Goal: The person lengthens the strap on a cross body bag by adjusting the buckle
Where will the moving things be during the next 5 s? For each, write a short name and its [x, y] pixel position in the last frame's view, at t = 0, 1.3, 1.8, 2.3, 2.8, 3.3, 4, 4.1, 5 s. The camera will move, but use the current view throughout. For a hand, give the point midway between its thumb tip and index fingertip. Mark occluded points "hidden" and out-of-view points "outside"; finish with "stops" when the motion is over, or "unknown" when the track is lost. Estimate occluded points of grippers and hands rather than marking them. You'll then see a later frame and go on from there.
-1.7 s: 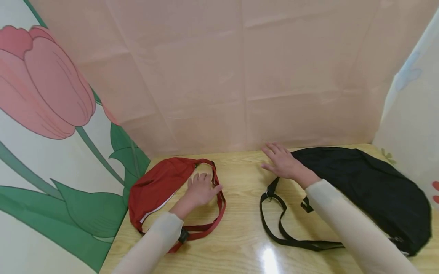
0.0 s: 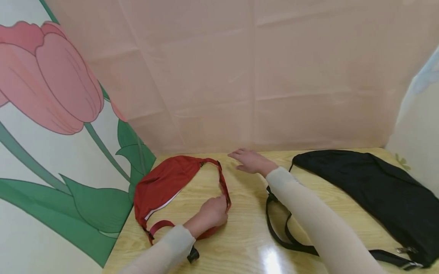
red crossbody bag: [167, 182] [189, 179] [198, 178] [203, 175] stops
left hand: [232, 211] [221, 223] [199, 205] [198, 202] [235, 190] [237, 195] [238, 197] [239, 196] [244, 200]
right hand: [241, 162] [245, 180] [251, 189] [250, 191] [243, 188] [246, 191] [245, 192] stops

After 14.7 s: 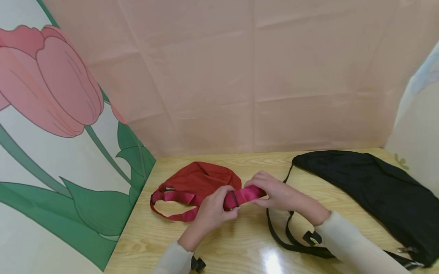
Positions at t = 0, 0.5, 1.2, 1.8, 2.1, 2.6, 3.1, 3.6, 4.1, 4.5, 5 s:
left hand: [243, 199] [243, 199] [243, 199] [243, 200] [244, 199] [243, 200] [244, 202] [237, 212] [234, 216] [232, 218] [232, 223]
right hand: [256, 196] [255, 197] [253, 198] [255, 198] [250, 200] [252, 198] [252, 200] [250, 195] [241, 180] [235, 185] [233, 189]

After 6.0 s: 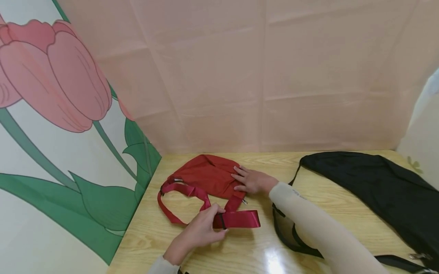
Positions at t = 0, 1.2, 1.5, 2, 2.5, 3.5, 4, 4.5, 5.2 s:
red crossbody bag: [209, 175] [214, 172] [215, 171] [218, 171] stops
left hand: [234, 223] [235, 222] [235, 221] [230, 210] [227, 202] [226, 196] stops
right hand: [241, 182] [241, 181] [242, 180] [246, 178] [242, 197] [251, 189] [248, 194] stops

